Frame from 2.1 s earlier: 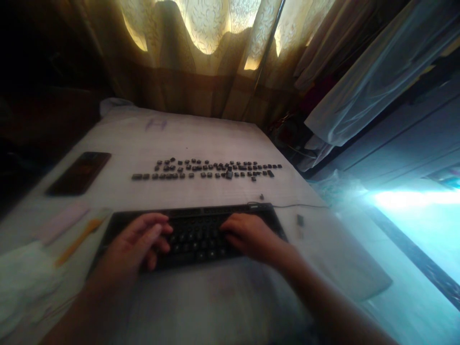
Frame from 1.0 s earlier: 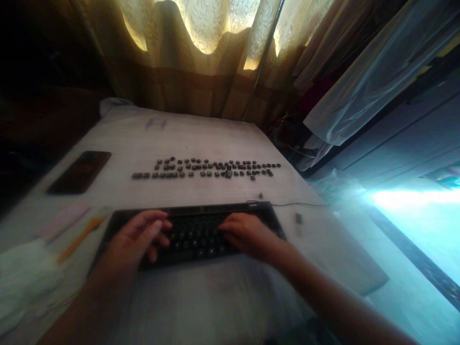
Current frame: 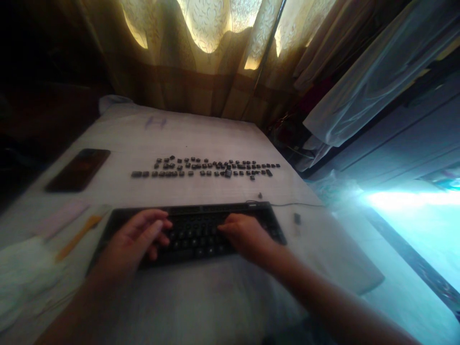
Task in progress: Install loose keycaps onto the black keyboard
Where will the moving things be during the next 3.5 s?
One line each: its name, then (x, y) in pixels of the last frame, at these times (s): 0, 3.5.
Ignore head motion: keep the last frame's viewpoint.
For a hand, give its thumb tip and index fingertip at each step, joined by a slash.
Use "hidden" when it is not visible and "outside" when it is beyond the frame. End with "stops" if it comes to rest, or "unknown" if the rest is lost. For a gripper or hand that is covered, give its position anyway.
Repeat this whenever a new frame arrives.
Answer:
left hand: (166, 223)/(163, 218) (167, 235)/(161, 223)
right hand: (223, 232)/(219, 237) (262, 224)/(260, 218)

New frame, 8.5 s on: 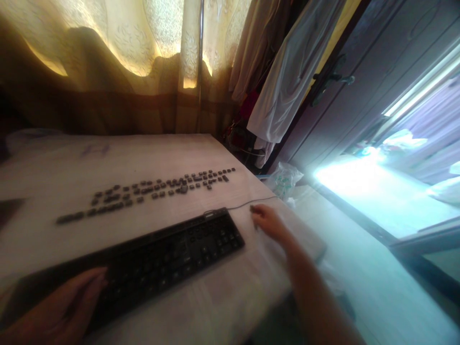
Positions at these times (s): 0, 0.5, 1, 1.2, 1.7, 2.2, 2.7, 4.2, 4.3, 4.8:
right hand: (252, 215)/(250, 212) (240, 218)/(241, 219) (224, 230)/(220, 231) (222, 230)/(219, 232) (233, 218)/(230, 220) (244, 213)/(244, 215) (252, 213)/(253, 216) (224, 236)/(221, 233) (224, 236)/(219, 231) (223, 237)/(214, 231)

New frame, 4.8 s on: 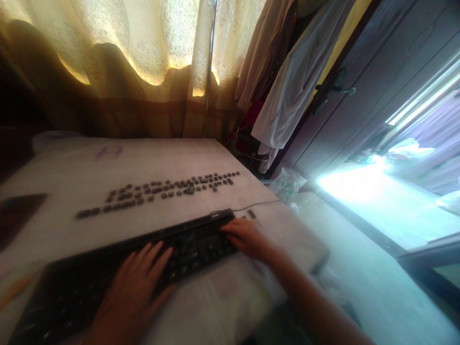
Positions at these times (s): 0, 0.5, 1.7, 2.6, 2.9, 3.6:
left hand: (171, 286)/(171, 251) (171, 286)/(171, 251) (168, 287)/(171, 254) (159, 284)/(160, 262) (122, 285)/(125, 267) (127, 288)/(127, 271)
right hand: (229, 236)/(220, 231) (229, 237)/(220, 233) (245, 220)/(238, 222) (251, 219)/(243, 217) (248, 223)/(240, 221) (244, 225)/(239, 221)

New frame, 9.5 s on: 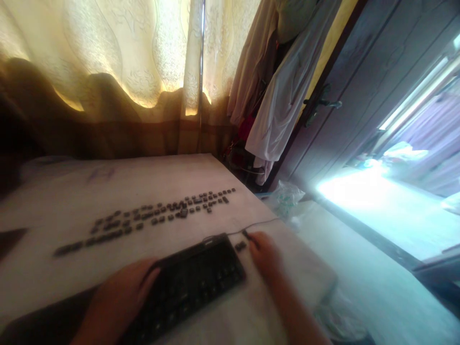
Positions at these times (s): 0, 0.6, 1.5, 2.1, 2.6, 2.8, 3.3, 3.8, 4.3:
small black keycap: (209, 210) (209, 210) (219, 213) (225, 215) (229, 226) (230, 231) (234, 244) stops
right hand: (253, 243)/(246, 237) (223, 216)/(217, 212) (210, 216)/(210, 219) (222, 220)/(218, 218) (242, 236)/(238, 232) stops

